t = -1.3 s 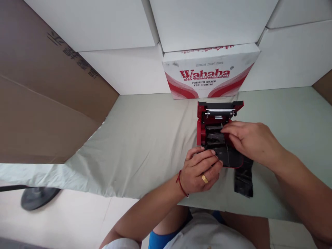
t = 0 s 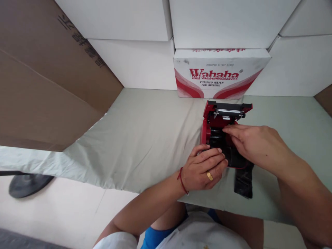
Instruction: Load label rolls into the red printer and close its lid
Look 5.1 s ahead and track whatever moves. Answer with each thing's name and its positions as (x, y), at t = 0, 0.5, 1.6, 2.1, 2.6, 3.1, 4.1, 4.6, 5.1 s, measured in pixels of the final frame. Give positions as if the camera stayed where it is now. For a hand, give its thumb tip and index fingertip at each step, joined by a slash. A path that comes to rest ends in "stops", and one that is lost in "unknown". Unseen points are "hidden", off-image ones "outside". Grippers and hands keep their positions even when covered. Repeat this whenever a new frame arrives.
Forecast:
black label roll with thick white end: (217, 133) (218, 135) (218, 135) (218, 135) (218, 135) (218, 135) (231, 134) (274, 161) (274, 161)
black label roll with thin white end: (244, 171) (244, 171) (244, 171) (244, 171) (244, 171) (244, 171) (244, 171) (244, 171) (279, 140)
left hand: (221, 171)/(229, 165) (225, 173)/(233, 164) (217, 170)/(221, 148) (202, 144)/(212, 140) (205, 147)/(194, 115) (205, 148)/(199, 120) (206, 147)/(204, 122) (205, 147)/(204, 122) (205, 144)/(204, 122)
right hand: (234, 134)/(225, 134) (265, 108)/(259, 97) (244, 144)/(229, 142) (242, 163)/(230, 146) (233, 170)/(224, 164) (237, 165)/(228, 164) (229, 138)/(226, 134) (262, 156)/(258, 149) (278, 151)/(267, 137)

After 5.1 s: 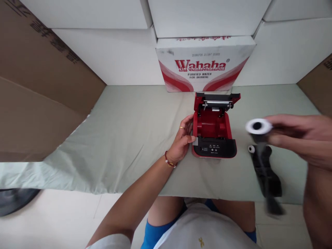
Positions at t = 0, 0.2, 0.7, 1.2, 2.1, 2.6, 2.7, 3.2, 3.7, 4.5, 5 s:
black label roll with thin white end: (266, 127) (216, 124) (210, 125) (209, 127) (209, 127) (209, 127) (209, 127) (209, 127) (209, 127) (208, 127) (222, 128)
left hand: (196, 137)/(195, 116) (195, 138)/(191, 117) (210, 161)/(222, 151) (213, 162)/(221, 154) (212, 160)/(222, 156) (191, 139)/(201, 128) (192, 137)/(201, 128) (196, 135)/(182, 110) (196, 139)/(190, 115) (196, 139)/(193, 116) (197, 139)/(194, 116)
right hand: (266, 138)/(256, 125) (219, 128)/(214, 122) (213, 123)/(210, 119) (245, 92)/(244, 81) (234, 139)/(223, 134) (236, 155)/(219, 135) (238, 161)/(216, 149) (234, 158)/(220, 149) (235, 152)/(223, 152) (216, 126)/(211, 123) unknown

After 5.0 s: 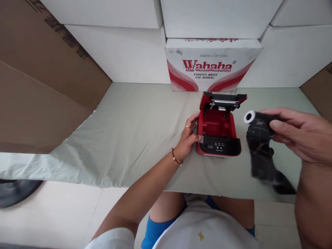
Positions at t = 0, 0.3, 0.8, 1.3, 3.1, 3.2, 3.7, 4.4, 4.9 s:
red and black label printer with hinged lid: (219, 127) (219, 127) (219, 126) (220, 126) (218, 130) (219, 129) (220, 130) (221, 134) (219, 133)
black label roll with thick white end: (263, 150) (263, 150) (263, 149) (246, 130) (215, 131) stops
black label roll with thin white end: (226, 128) (241, 129) stops
left hand: (202, 137)/(199, 115) (201, 137)/(199, 115) (201, 137)/(199, 115) (201, 136)/(199, 115) (217, 160)/(227, 156) (218, 159)/(227, 156) (209, 152)/(212, 132) (202, 140)/(196, 121) (203, 138)/(193, 112)

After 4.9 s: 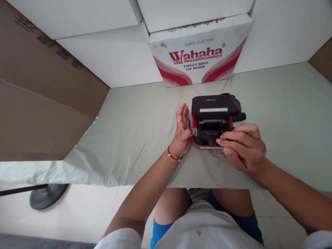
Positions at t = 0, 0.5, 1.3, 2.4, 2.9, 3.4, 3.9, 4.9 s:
red and black label printer with hinged lid: (213, 122) (214, 118) (215, 117) (215, 117) (214, 118) (214, 118) (215, 117) (208, 118)
black label roll with thick white end: (205, 119) (205, 119) (208, 119) (242, 151) stops
black label roll with thin white end: (240, 116) (240, 116) (240, 116) (240, 116) (244, 111) (259, 150) (212, 117) (206, 117)
left hand: (197, 130)/(185, 104) (196, 129)/(191, 106) (195, 129)/(192, 107) (195, 128)/(193, 109) (195, 128)/(193, 109) (195, 128)/(193, 109) (196, 128)/(193, 110) (198, 140)/(198, 122)

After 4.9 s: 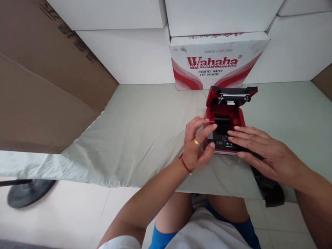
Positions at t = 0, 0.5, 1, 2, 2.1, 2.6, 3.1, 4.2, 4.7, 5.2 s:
black label roll with thick white end: (257, 166) (257, 166) (257, 166) (257, 166) (257, 166) (257, 166) (257, 166) (257, 166) (258, 156) (271, 129)
black label roll with thin white end: (222, 121) (222, 121) (222, 121) (222, 121) (222, 121) (222, 121) (222, 121) (269, 118) (284, 146) (284, 146)
left hand: (213, 144)/(217, 126) (223, 155)/(236, 149) (226, 155)/(240, 148) (211, 137)/(209, 116) (207, 131)/(201, 109) (212, 136)/(200, 105) (210, 136)/(205, 110) stops
right hand: (239, 154)/(226, 140) (254, 152)/(243, 143) unknown

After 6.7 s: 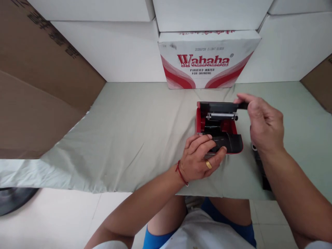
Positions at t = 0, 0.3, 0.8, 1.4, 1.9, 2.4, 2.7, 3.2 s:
black label roll with thick white end: (213, 129) (213, 129) (213, 129) (213, 129) (213, 129) (213, 125) (216, 124) (224, 123)
left hand: (218, 156)/(225, 152) (216, 157)/(225, 152) (193, 131)/(200, 119) (200, 134)/(190, 107) (200, 136)/(196, 112) (198, 134)/(197, 112) (200, 134)/(198, 113) (201, 136)/(198, 113)
right hand: (247, 104)/(233, 97) (233, 134)/(222, 127) (236, 134)/(224, 128) (230, 161)/(220, 155) (232, 124)/(225, 130) (218, 125)/(215, 123) (218, 123)/(214, 118) (235, 124)/(228, 117)

